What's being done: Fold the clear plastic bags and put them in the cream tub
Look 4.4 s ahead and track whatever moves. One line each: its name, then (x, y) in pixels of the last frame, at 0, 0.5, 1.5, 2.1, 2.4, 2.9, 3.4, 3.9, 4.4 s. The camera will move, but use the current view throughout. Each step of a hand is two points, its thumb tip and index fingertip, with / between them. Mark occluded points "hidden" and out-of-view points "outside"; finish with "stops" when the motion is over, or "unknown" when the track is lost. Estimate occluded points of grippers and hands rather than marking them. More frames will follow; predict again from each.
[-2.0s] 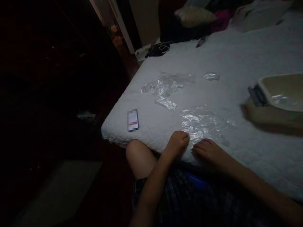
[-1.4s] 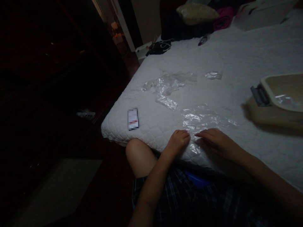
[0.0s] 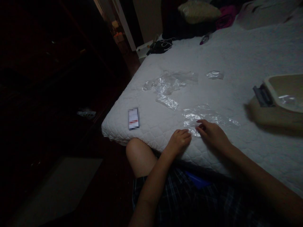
clear plastic bag: (202, 118) (201, 117) (207, 122) (207, 121) (206, 120) (206, 119) (205, 119) (205, 120) (207, 123)
left hand: (190, 140)/(191, 139) (193, 140)/(193, 138) (197, 142)/(199, 139) (198, 143)/(199, 140) (198, 143)/(200, 139) (198, 143)/(200, 139) (198, 144)/(200, 140) (197, 143)/(200, 140) (200, 145)/(202, 141)
right hand: (198, 127)/(195, 122) (196, 127)/(195, 128) (219, 144)/(211, 141) (212, 140)/(207, 137) (207, 132)/(205, 128) (206, 131)/(205, 130) (205, 131)/(203, 132) (214, 129)/(210, 127) (230, 138)/(225, 134)

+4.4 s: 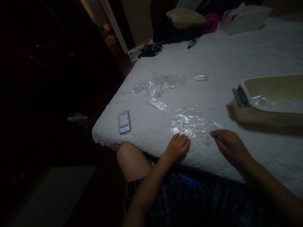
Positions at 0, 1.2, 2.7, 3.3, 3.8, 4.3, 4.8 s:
left hand: (188, 145)/(190, 141) (193, 147)/(196, 140) (194, 147)/(197, 141) (194, 148)/(198, 142) stops
right hand: (215, 138)/(210, 134) (209, 147)/(202, 141) (214, 150)/(208, 147) (196, 124)/(195, 121) (207, 136)/(206, 130) (210, 147)/(202, 141) (210, 138)/(204, 136)

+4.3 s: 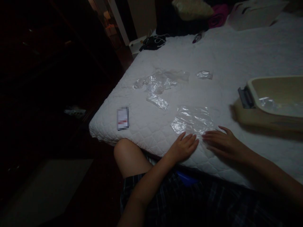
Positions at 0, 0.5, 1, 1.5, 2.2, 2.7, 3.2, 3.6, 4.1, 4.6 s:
left hand: (193, 147)/(198, 142) (194, 148)/(198, 144) (193, 148)/(199, 144) (193, 149)/(199, 144) (192, 148)/(198, 143) (205, 148)/(207, 144) (225, 141)/(222, 142) (224, 136)/(224, 136) (222, 135)/(221, 135) (204, 128)/(203, 130)
right hand: (211, 147)/(203, 141) (211, 138)/(204, 136) (201, 133)/(201, 129) (200, 133)/(193, 130) (204, 131)/(199, 127) (226, 125)/(227, 123) (228, 126)/(227, 122) (222, 128)/(217, 122) (220, 129)/(214, 124) (219, 129)/(215, 125)

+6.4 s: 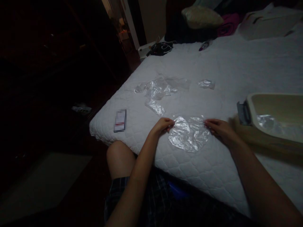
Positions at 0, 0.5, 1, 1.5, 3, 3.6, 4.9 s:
clear plastic bag: (189, 132) (189, 135) (189, 135) (189, 135) (188, 136) (188, 140) (185, 142)
left hand: (175, 123)/(175, 125) (174, 124)/(176, 123) (176, 125)/(175, 122) (170, 123)/(169, 125) (175, 134)/(173, 129) (172, 137)/(172, 137) (168, 143)/(172, 144)
right hand: (204, 122)/(204, 123) (205, 126)/(206, 125) (204, 125)/(205, 124) (210, 127)/(210, 134) (203, 133)/(205, 131) (205, 138)/(205, 137) (182, 155)/(181, 139)

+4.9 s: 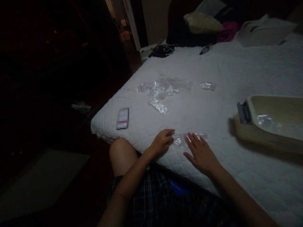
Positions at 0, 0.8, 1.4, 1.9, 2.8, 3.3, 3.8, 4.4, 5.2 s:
clear plastic bag: (187, 140) (187, 140) (192, 139) (189, 136) (189, 138) (188, 137) (190, 131) stops
left hand: (171, 140)/(175, 141) (187, 157)/(187, 141) (184, 157)/(185, 141) (182, 157)/(184, 147) (181, 142)/(185, 140) (183, 140)/(183, 138) (183, 133)/(183, 137) (184, 129)/(181, 133) (183, 128)/(180, 131)
right hand: (185, 152)/(184, 137) (186, 153)/(186, 137) (212, 138)/(211, 133) (196, 141)/(191, 139) (198, 143)/(193, 138) (194, 145)/(192, 137) (195, 136)/(194, 141) (195, 132)/(199, 128) (190, 139)/(187, 136)

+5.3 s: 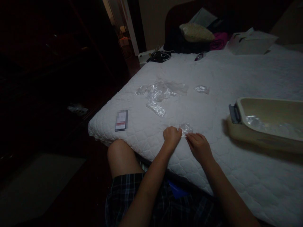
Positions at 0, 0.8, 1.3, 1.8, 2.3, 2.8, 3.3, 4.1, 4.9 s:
clear plastic bag: (186, 130) (186, 130) (187, 130) (192, 135) (259, 112) outside (289, 127) (277, 131) outside
left hand: (180, 129)/(176, 132) (184, 137)/(185, 127) (183, 128)/(182, 131) (190, 133)/(187, 134) (186, 129)/(185, 134) stops
right hand: (188, 139)/(185, 136) (191, 137)/(189, 136) (202, 131)/(199, 129) (195, 132)/(196, 134) (259, 111)/(260, 111) outside (297, 134)/(292, 133) (285, 140)/(277, 134) (201, 118)/(197, 118)

